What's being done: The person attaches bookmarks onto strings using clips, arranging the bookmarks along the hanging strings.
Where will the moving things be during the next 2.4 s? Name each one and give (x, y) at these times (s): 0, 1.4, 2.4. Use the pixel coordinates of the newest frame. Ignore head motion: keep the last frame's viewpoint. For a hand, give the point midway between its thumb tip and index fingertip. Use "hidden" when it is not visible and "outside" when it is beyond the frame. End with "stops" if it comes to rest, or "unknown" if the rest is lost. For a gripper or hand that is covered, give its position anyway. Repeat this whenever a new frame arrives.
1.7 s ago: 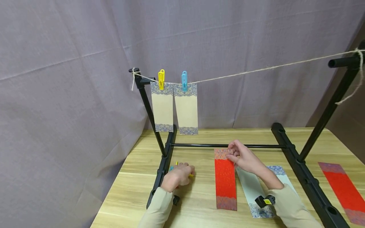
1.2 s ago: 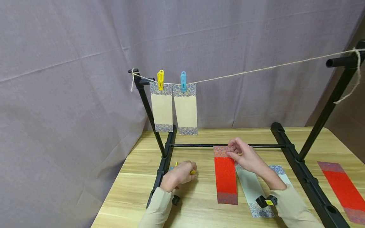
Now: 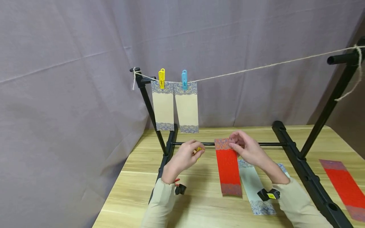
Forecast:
red bookmark: (228, 167) (226, 149) (224, 131)
yellow clip: (198, 149) (206, 126) (207, 94)
left hand: (211, 151) (215, 124) (216, 93)
right hand: (234, 142) (233, 125) (235, 107)

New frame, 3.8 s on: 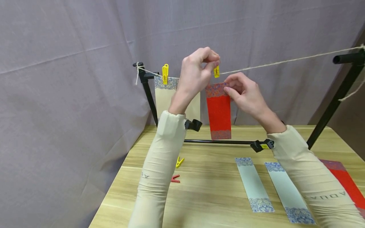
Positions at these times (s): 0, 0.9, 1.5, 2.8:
red bookmark: (219, 112) (216, 108) (216, 105) (214, 110)
yellow clip: (217, 69) (218, 71) (216, 75) (215, 78)
left hand: (224, 62) (224, 65) (223, 68) (222, 74)
right hand: (231, 86) (228, 82) (228, 79) (234, 88)

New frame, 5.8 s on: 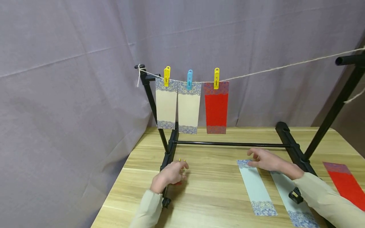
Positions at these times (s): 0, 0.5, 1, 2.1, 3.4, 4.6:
pale blue bookmark: (255, 186) (255, 186) (255, 186) (252, 181) (252, 164) (254, 144)
red clip: (179, 183) hidden hidden hidden (199, 157) (219, 136)
left hand: (194, 171) (194, 175) (191, 178) (191, 171) (207, 154) (225, 132)
right hand: (252, 159) (250, 163) (252, 165) (252, 156) (261, 136) (266, 116)

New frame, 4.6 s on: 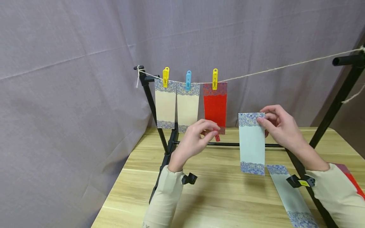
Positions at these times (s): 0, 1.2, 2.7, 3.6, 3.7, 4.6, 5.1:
pale blue bookmark: (252, 144) (253, 128) (249, 111) (245, 110) (246, 111) (242, 109) (240, 109)
red clip: (217, 136) (241, 102) (246, 73) (245, 80) (245, 81) (244, 80) (244, 78)
left hand: (223, 132) (247, 97) (251, 67) (249, 75) (249, 76) (254, 75) (250, 87)
right hand: (265, 116) (266, 100) (262, 85) (260, 83) (259, 83) (258, 85) (264, 97)

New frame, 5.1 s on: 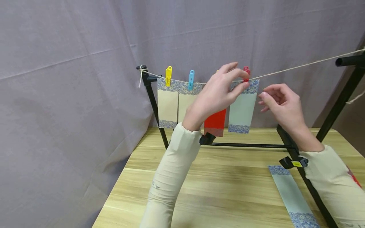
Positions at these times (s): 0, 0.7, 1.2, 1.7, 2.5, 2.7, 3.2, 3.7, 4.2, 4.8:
left hand: (254, 84) (231, 108) (215, 127) (207, 138) (204, 149) (203, 153) (200, 159) (197, 162) (199, 158) (199, 155)
right hand: (267, 95) (276, 126) (277, 140) (275, 151) (277, 162) (280, 165) (281, 171) (282, 174) (281, 174) (280, 177)

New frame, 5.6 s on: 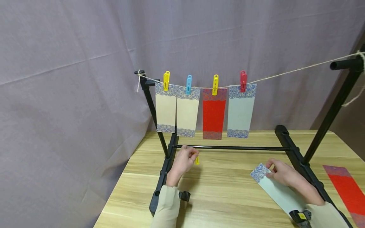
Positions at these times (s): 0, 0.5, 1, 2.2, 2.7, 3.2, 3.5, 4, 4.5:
pale blue bookmark: (280, 192) (279, 188) (280, 184) (272, 162) (270, 151) (272, 140) (273, 133) (274, 125) (276, 118)
yellow clip: (197, 160) (199, 158) (204, 158) (217, 136) (229, 124) (235, 110) (238, 99) (248, 81) (255, 73)
left hand: (204, 153) (205, 151) (211, 152) (222, 137) (234, 121) (243, 109) (245, 96) (254, 76) (263, 66)
right hand: (272, 169) (270, 167) (270, 162) (274, 145) (277, 135) (281, 125) (283, 117) (287, 108) (290, 101)

